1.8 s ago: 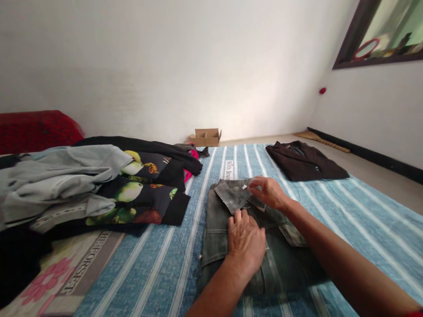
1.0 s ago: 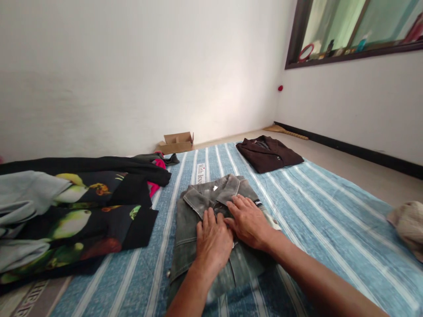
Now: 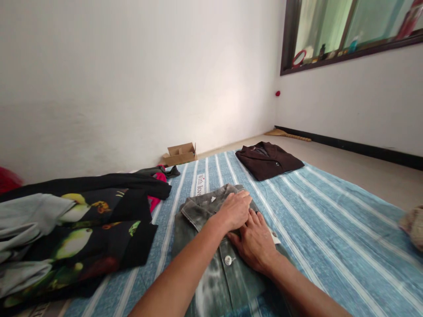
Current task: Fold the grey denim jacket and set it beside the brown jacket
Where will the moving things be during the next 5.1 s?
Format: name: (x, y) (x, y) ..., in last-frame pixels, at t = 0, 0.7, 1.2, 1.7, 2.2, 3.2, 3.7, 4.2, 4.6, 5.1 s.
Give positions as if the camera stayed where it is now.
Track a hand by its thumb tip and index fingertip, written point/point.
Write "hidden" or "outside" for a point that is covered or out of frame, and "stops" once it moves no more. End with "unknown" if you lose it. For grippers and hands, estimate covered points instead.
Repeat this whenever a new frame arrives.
grey denim jacket: (225, 247) (230, 249) (228, 248) (229, 248) (229, 248) (229, 248) (230, 252) (227, 260) (219, 263) (217, 263)
right hand: (231, 233)/(236, 215) (233, 236)/(241, 221) (236, 239)/(243, 223) (240, 240)/(245, 223) (238, 238)/(244, 223) (238, 238)/(244, 223) (232, 245)/(237, 228) outside outside outside

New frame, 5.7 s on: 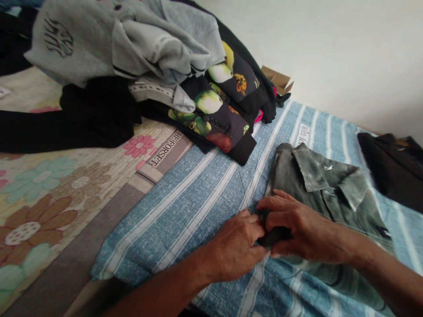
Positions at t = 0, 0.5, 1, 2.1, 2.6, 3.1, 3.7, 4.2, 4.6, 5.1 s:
grey denim jacket: (325, 220) (329, 220) (333, 220) (340, 219) (338, 215) (342, 216) (356, 213) (349, 207) stops
left hand: (268, 253)/(269, 250) (265, 258)/(252, 258) (272, 251)/(260, 263) (279, 230)/(263, 245) (280, 223)/(262, 232) (418, 264)/(394, 259) (422, 290)/(417, 295) outside outside outside
right hand: (268, 254)/(269, 241) (265, 227)/(264, 233) (270, 213)/(265, 221) (384, 275)/(382, 265) outside/(388, 281) outside/(397, 291) outside/(391, 279) (394, 295)/(374, 275) (383, 286)/(383, 288) (395, 294)/(407, 313)

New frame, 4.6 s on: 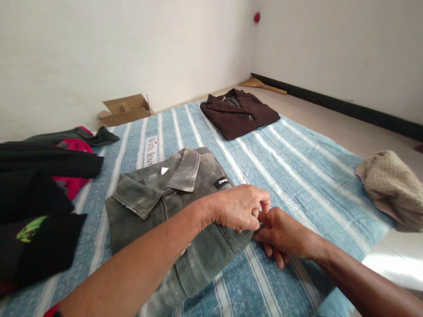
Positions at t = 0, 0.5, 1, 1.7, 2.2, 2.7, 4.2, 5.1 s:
grey denim jacket: (177, 220) (177, 220) (176, 220) (177, 220) (178, 221) (179, 221) (180, 231) (186, 226)
left hand: (253, 227)/(267, 219) (253, 228)/(266, 219) (253, 227)/(265, 219) (254, 227)/(265, 214) (253, 227)/(265, 213) (257, 228)/(267, 215) (258, 211)/(261, 205) unknown
right hand: (252, 239)/(252, 241) (256, 240)/(264, 248) (257, 240)/(260, 240) (258, 244)/(262, 239) (257, 241)/(257, 239) (254, 242)/(254, 242) (252, 234)/(268, 243) (253, 243)/(269, 246)

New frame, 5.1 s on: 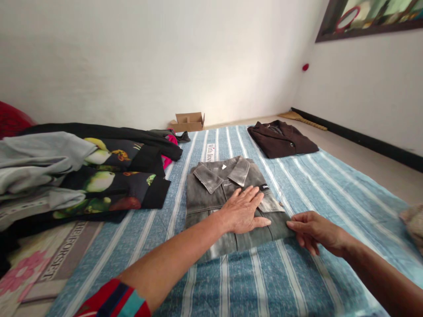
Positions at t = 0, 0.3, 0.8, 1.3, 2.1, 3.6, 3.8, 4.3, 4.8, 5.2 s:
grey denim jacket: (233, 204) (233, 206) (231, 205) (230, 205) (229, 209) (235, 182) (251, 153) (284, 119) (279, 140) (277, 140)
right hand: (286, 228)/(298, 238) (283, 224)/(296, 235) (280, 206)/(284, 214) (252, 210)/(247, 195) (265, 187)/(268, 183) (271, 159)/(263, 150) (285, 128)/(279, 122) (305, 105)/(302, 101) (299, 126)/(302, 124) (292, 121)/(297, 120)

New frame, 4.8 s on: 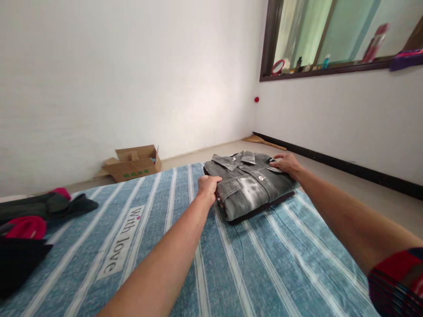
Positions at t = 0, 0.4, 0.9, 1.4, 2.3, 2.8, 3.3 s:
left hand: (223, 179)/(218, 178) (223, 182)/(219, 182) (223, 185)/(220, 192) (225, 287)/(222, 281) unknown
right hand: (270, 165)/(273, 160) (261, 162)/(266, 158) (243, 179)/(248, 174) (227, 221)/(228, 217) outside outside outside

